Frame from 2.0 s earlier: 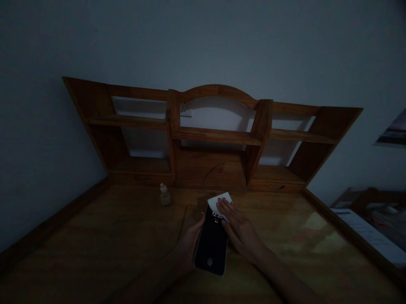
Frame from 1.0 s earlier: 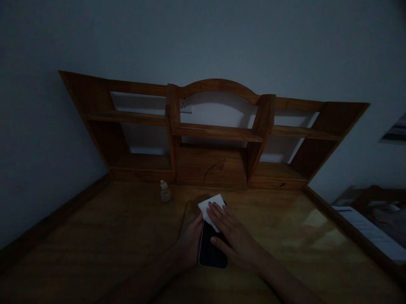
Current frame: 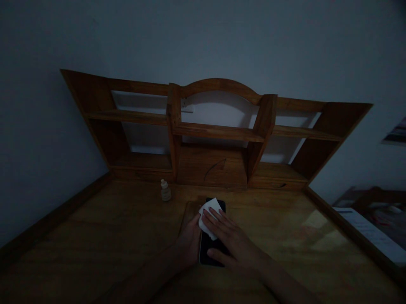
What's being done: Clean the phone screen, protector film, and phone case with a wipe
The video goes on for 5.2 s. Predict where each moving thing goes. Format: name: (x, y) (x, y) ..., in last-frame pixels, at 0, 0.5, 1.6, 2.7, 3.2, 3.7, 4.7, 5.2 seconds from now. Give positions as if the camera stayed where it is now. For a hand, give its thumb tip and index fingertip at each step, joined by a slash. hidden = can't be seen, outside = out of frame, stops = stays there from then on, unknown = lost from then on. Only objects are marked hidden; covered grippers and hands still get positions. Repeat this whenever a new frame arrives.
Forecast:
white cleaning wipe: (211, 217) (209, 222) (207, 233) (223, 216) (222, 204) (217, 209) (215, 218) (212, 223)
right hand: (210, 256)/(205, 219) (211, 260)/(202, 223) (220, 250)/(205, 248) (233, 222)/(224, 219) (229, 220)/(220, 205) (220, 230)/(213, 208) (215, 245)/(206, 219) (218, 246)/(202, 227)

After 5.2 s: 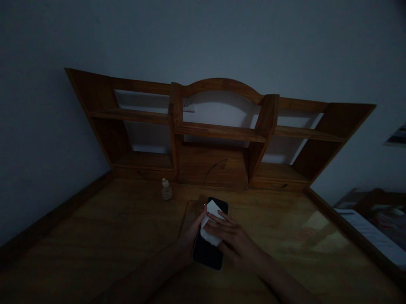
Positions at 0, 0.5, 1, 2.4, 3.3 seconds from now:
white cleaning wipe: (213, 222) (210, 228) (206, 237) (217, 249) (229, 214)
right hand: (219, 245)/(203, 226) (216, 249)/(198, 238) (216, 261)/(199, 255) (231, 243)/(220, 259) (243, 216)/(232, 222)

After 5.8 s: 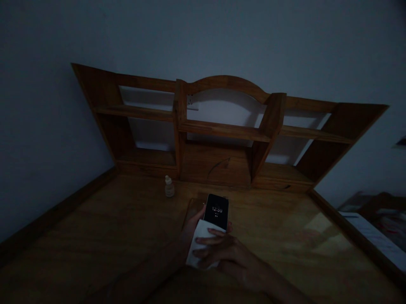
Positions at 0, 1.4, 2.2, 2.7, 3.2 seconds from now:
white cleaning wipe: (205, 244) (226, 240) (231, 209) (223, 211) (212, 233)
right hand: (214, 269)/(199, 269) (234, 241)/(227, 253) (245, 216)/(232, 217) (227, 231)/(214, 219) (223, 250)/(208, 251)

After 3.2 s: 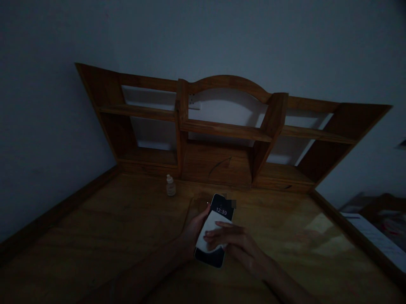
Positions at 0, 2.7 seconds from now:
white cleaning wipe: (213, 231) (218, 215)
left hand: (212, 205)/(217, 226) (213, 206)/(227, 215)
right hand: (224, 248)/(210, 249) (221, 236)/(208, 223)

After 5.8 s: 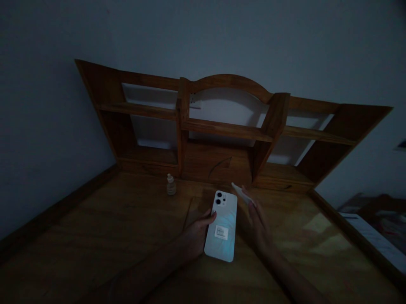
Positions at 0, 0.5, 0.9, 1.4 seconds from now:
white cleaning wipe: (242, 195) (236, 201) (235, 209) (224, 214)
left hand: (219, 214)/(223, 209) (223, 233)/(224, 208) (223, 237)/(225, 209) (221, 238)/(224, 210)
right hand: (251, 205)/(245, 192) (235, 219)/(226, 200) (232, 227)/(223, 207) (226, 236)/(213, 216)

